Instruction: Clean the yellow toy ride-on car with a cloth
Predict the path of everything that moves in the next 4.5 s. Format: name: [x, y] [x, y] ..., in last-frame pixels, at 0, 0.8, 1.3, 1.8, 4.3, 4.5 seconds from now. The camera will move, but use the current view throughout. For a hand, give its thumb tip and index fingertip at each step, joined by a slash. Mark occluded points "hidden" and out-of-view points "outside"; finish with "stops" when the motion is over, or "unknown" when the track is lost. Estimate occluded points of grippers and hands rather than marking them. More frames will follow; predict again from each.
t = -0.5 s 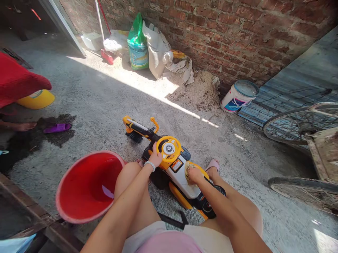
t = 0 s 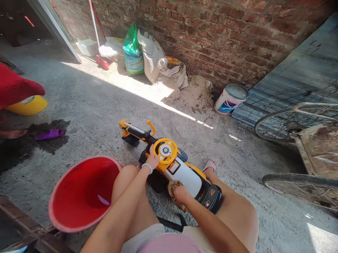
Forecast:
yellowish patterned cleaning cloth: [174, 188] [185, 189] [192, 189] hidden [170, 177] [183, 151]

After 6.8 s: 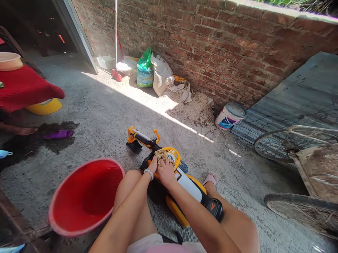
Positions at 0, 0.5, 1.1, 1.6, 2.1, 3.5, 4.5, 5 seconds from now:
yellowish patterned cleaning cloth: [164, 156] [211, 206] [214, 193] [199, 217] [179, 184] [192, 190] [180, 195] [179, 202]
right hand: [159, 169]/[157, 165] [211, 212]/[207, 202] [218, 195]/[216, 193] [197, 227]/[194, 229] [181, 195]/[178, 188] [192, 196]/[190, 195] [174, 203]/[171, 198] [172, 214]/[166, 211]

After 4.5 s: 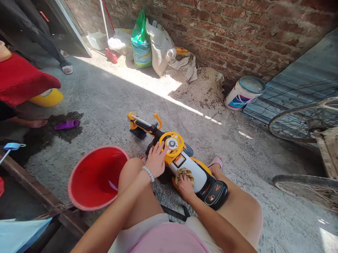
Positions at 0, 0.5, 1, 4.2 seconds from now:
yellowish patterned cleaning cloth: [184, 176] [184, 183] [197, 197] [183, 155]
right hand: [178, 183]/[176, 179] [177, 193]/[171, 190] [185, 206]/[184, 205] [182, 160]/[179, 156]

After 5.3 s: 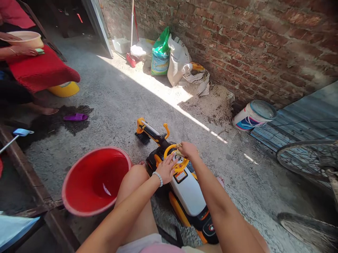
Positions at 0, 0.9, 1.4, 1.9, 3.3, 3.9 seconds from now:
yellowish patterned cleaning cloth: [178, 152] [181, 169] [172, 147] [169, 148] [178, 159] [179, 153]
left hand: [172, 171]/[178, 160] [174, 173]/[176, 158] [174, 172]/[176, 158] [174, 172]/[176, 159] [167, 155]/[168, 156] [167, 155]/[167, 156]
right hand: [178, 147]/[180, 147] [185, 163]/[184, 162] [172, 147]/[172, 147] [169, 147]/[168, 147] [174, 168]/[173, 163] [173, 160]/[172, 155]

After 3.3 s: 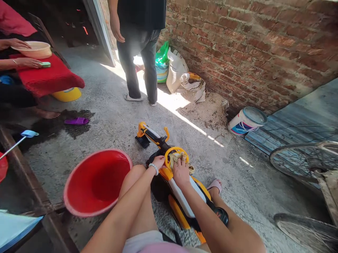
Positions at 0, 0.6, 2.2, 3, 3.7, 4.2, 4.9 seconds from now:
yellowish patterned cleaning cloth: [178, 160] [179, 154] [217, 201] [203, 189] [190, 184] [185, 182] [188, 174]
left hand: [167, 156]/[169, 157] [168, 156]/[168, 157] [168, 159]/[162, 151] [169, 164]/[170, 154] stops
right hand: [175, 168]/[174, 164] [173, 161]/[173, 156] [224, 203]/[222, 198] [204, 191]/[205, 188] [190, 192]/[190, 184] [177, 188]/[173, 182] [187, 175]/[188, 169]

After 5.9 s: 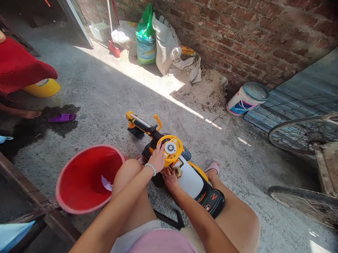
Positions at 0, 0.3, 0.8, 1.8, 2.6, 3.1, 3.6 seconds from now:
yellowish patterned cleaning cloth: [176, 172] [183, 186] [194, 178] hidden [172, 197] [180, 141] [163, 135]
right hand: [165, 180]/[161, 176] [172, 192]/[167, 188] [194, 188]/[193, 178] unknown

